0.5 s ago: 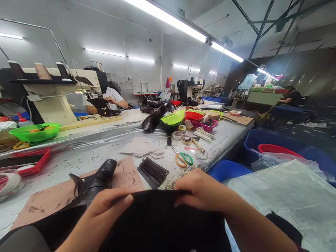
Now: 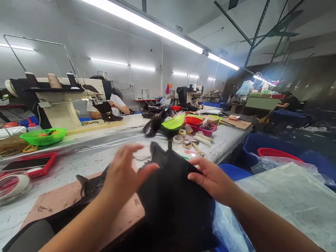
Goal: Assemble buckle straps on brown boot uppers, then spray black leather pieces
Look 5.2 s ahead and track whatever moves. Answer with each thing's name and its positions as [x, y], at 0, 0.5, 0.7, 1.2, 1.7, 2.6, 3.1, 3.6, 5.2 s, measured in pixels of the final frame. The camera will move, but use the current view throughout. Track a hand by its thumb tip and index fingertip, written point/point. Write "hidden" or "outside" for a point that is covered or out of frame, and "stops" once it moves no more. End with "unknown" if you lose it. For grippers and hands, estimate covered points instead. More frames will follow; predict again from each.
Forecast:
brown leather boot upper with buckle strap: [81, 203] [81, 203] [81, 203] [81, 203] [81, 203] [81, 203] [81, 203] [74, 235] [102, 210]
black fabric boot lining: [173, 200] [172, 208] [177, 209] [159, 219] [141, 210] [145, 220] [169, 178] [176, 198] [114, 242]
left hand: [155, 166]/[146, 150] [158, 161]/[158, 154] [162, 162]/[160, 156] [156, 166]/[157, 159] [130, 161]/[131, 158] [146, 181]/[140, 171] [140, 234]/[144, 231] [79, 203]/[89, 194] unknown
right hand: [187, 175]/[185, 172] [213, 164]/[191, 152] [201, 173]/[189, 172] [163, 160]/[167, 151] [157, 209]/[155, 215] [149, 183]/[148, 179] [179, 149]/[182, 143] [161, 182]/[160, 177] [118, 196]/[120, 190]

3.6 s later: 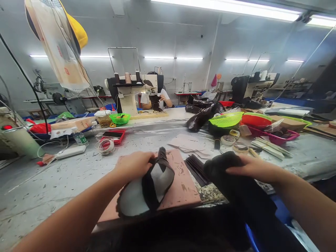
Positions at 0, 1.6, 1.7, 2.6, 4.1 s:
brown leather boot upper with buckle strap: [151, 183] [165, 175] [166, 172] [157, 178] [161, 192]
black fabric boot lining: [244, 193] [175, 201] [175, 201] hidden hidden
right hand: [221, 171]/[217, 167] [176, 169]/[173, 166] [176, 168]/[174, 166] [180, 193]/[180, 194] [178, 199]/[182, 201]

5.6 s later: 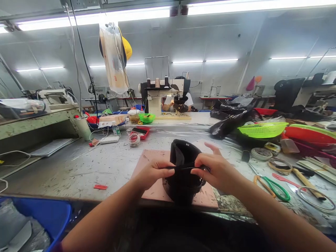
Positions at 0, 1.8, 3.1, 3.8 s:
brown leather boot upper with buckle strap: [182, 176] [192, 191] [199, 186] [206, 183]
left hand: [176, 173]/[179, 173] [181, 180]/[178, 179] [191, 172]/[199, 172] [200, 168]/[204, 168]

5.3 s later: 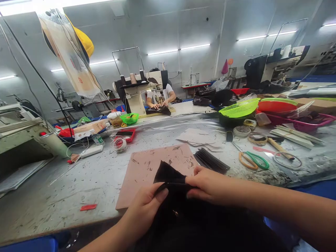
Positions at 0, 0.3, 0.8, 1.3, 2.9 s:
brown leather boot upper with buckle strap: [177, 200] [178, 202] [170, 197] [192, 211] [164, 184]
left hand: [170, 187]/[177, 197] [172, 197]/[181, 196] [181, 234]/[194, 241] [165, 207]/[166, 216] unknown
right hand: [189, 196]/[194, 198] [191, 194]/[189, 187] [181, 221]/[185, 223] [192, 161]/[189, 161] [181, 181]/[178, 184]

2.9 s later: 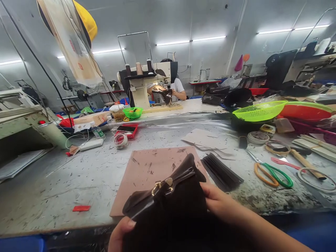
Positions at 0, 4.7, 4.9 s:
brown leather boot upper with buckle strap: [168, 200] [173, 165] [174, 165]
right hand: [190, 199]/[185, 202] [176, 195]/[170, 180] [190, 200]/[193, 200]

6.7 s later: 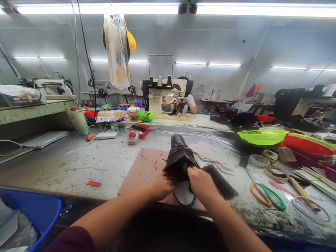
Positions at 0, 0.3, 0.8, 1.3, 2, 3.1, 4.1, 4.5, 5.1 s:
brown leather boot upper with buckle strap: [180, 157] [169, 163] [179, 163] [182, 162] [182, 160] [177, 166] [172, 156] [165, 176] [176, 165]
black fabric boot lining: [183, 173] [172, 184] [184, 188] [185, 187] [188, 179] [170, 189] [184, 177] [182, 179] [179, 181]
left hand: [172, 188]/[177, 188] [169, 191]/[169, 185] [177, 190]/[176, 185] [173, 190]/[173, 190] [190, 212]/[187, 196] [155, 199]/[162, 199] [161, 174]/[164, 175] [167, 205]/[167, 202] [173, 190]/[173, 186]
right hand: [193, 174]/[186, 175] [183, 191]/[177, 191] [188, 191]/[191, 189] [191, 189]/[194, 188] [193, 191]/[193, 184] unknown

